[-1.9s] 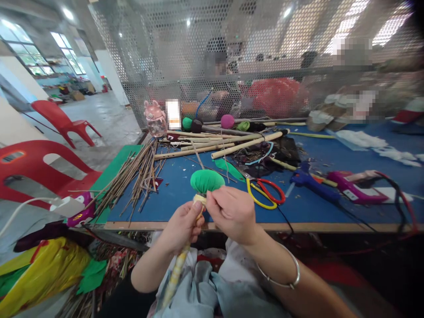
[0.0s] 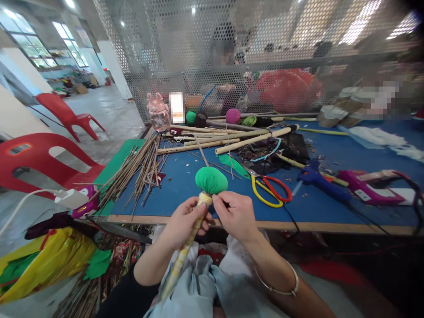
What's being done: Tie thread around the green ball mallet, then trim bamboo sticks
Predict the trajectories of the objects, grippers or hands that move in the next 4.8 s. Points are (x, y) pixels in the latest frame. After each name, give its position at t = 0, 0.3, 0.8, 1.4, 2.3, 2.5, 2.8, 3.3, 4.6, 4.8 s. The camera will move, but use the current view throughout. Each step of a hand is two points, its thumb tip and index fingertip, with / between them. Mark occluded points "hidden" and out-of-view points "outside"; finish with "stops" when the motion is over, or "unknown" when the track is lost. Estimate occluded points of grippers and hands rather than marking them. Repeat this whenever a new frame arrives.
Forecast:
green ball mallet with wrapped handle: (201, 210) (199, 209) (197, 207) (196, 207) (201, 208) (203, 208) (207, 205) stops
blue hot glue gun: (321, 182) (321, 182) (321, 182) (321, 182) (321, 182) (315, 174) (319, 178) hidden hidden (320, 179)
left hand: (206, 202)/(206, 208) (206, 202)/(204, 208) (202, 200)/(201, 206) (197, 198)/(199, 214) (198, 194)/(209, 208) (200, 194)/(213, 209) (204, 193)/(214, 203) (209, 194)/(209, 198) (208, 196)/(208, 201) (210, 198)/(208, 204)
right hand: (215, 197)/(221, 213) (215, 195)/(219, 211) (211, 194)/(220, 205) (210, 193)/(215, 205) (264, 179)/(268, 157) (311, 177)/(320, 165) (319, 185)/(323, 173) unknown

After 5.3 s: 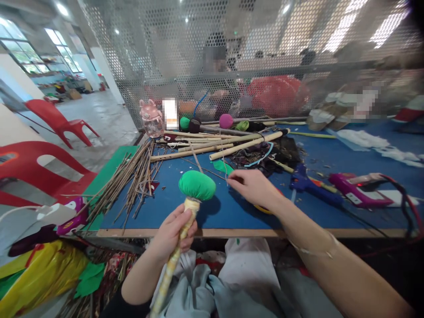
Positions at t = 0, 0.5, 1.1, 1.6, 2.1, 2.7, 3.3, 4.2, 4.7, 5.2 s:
green ball mallet with wrapped handle: (188, 217) (170, 212) (185, 213) (187, 221) (190, 227) (183, 223) (177, 226) (173, 227) (185, 226) (170, 225)
thin flat bamboo stick: (197, 163) (214, 137) (246, 242) (249, 251) (257, 261) (291, 256) (265, 268) (269, 268) (270, 270) (291, 251)
left hand: (193, 209)/(193, 215) (171, 205)/(174, 211) (191, 207)/(192, 209) (187, 213)/(193, 216) (188, 217)/(197, 225) (184, 211)/(194, 215) (175, 208)/(188, 223) (170, 208)/(183, 225) (181, 212)/(197, 223) (172, 211)/(181, 223)
right hand: (231, 179)/(229, 182) (205, 151)/(206, 154) (212, 219)/(204, 213) (210, 220)/(203, 219) (219, 227)/(213, 227) (241, 231)/(244, 224) (222, 239)/(210, 236) (229, 232)/(220, 229) (224, 239)/(217, 237) (238, 224)/(235, 222)

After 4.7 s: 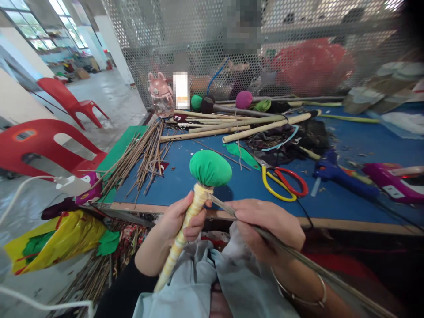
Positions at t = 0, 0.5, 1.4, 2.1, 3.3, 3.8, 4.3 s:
green ball mallet with wrapped handle: (196, 206) (181, 203) (158, 195) (195, 226) (223, 217) (242, 211) (261, 230)
thin flat bamboo stick: (298, 257) (321, 240) hidden (158, 176) hidden hidden hidden
left hand: (192, 192)/(208, 204) (183, 190)/(193, 202) (163, 191)/(172, 189) (199, 206)/(210, 216) (150, 153)/(172, 145) (157, 156)/(175, 147) (164, 177)/(180, 164)
right hand: (240, 221)/(235, 218) (254, 207)/(252, 205) (270, 159)/(262, 161) (234, 157)/(182, 147) (263, 260)/(252, 263) (276, 247)/(266, 239) (280, 240)/(268, 225)

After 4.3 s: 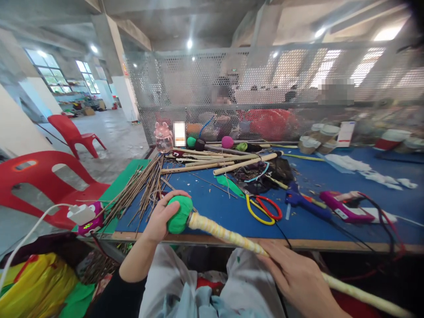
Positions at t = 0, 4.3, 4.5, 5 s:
green ball mallet with wrapped handle: (245, 244) (232, 135) stops
left hand: (173, 201)/(183, 192) (173, 211)/(165, 208) (187, 200)/(184, 198) (213, 190)/(214, 192)
right hand: (262, 256)/(254, 244) (246, 188)/(248, 188) (265, 208)/(262, 204) (272, 219)/(263, 208)

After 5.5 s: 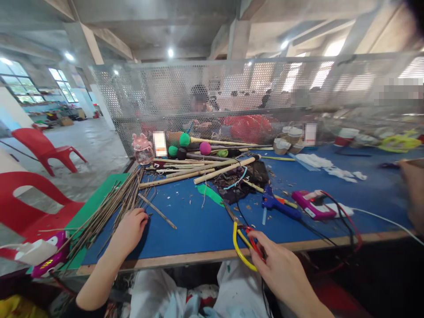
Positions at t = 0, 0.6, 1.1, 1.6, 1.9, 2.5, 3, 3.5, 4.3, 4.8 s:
blue hot glue gun: (280, 207) (280, 207) (280, 207) (280, 207) (280, 207) (274, 202) (274, 201) (277, 194) (281, 206) (281, 206)
red and yellow handled scissors: (242, 238) (242, 236) (237, 230) (233, 224) (232, 226) (235, 226) (235, 226) (235, 226) (260, 249) (263, 232)
dark patterned cloth with wood shavings: (231, 185) (231, 185) (231, 185) (231, 185) (231, 185) (231, 185) (230, 182) (225, 183) (226, 185) (216, 195)
thick pale bamboo pole: (225, 170) (226, 170) (201, 167) (200, 161) (197, 157) (202, 157) stops
tan bamboo pole: (176, 179) (176, 179) (176, 179) (189, 167) (185, 165) (181, 175) stops
left hand: (147, 220)/(149, 221) (209, 180)/(205, 178) (180, 171)/(178, 160) (182, 169)/(180, 158) (183, 161)/(178, 152) (204, 169)/(203, 160) (225, 192)/(226, 187) (209, 191)/(207, 193) (213, 183)/(215, 185) (196, 198)/(198, 201)

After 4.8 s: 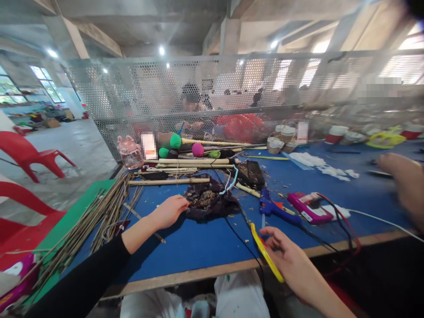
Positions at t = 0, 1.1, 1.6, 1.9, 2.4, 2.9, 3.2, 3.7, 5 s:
blue hot glue gun: (277, 210) (277, 210) (277, 210) (277, 210) (277, 210) (277, 210) (277, 210) (265, 203) (276, 200)
red and yellow handled scissors: (260, 243) hidden hidden hidden (239, 234) (229, 236) stops
dark patterned cloth with wood shavings: (209, 201) (201, 216) (201, 216) (200, 213) (179, 211) (179, 213) (181, 201) (179, 203) (179, 203)
tan bamboo pole: (169, 182) (190, 173) (189, 170) stops
left hand: (187, 206)/(189, 209) (188, 174)/(189, 171) (195, 173)/(194, 172) (187, 185)/(183, 189) (152, 191)/(149, 196) (148, 200)/(150, 187) (151, 196)/(155, 189) (159, 199)/(160, 196) (158, 200)/(160, 196)

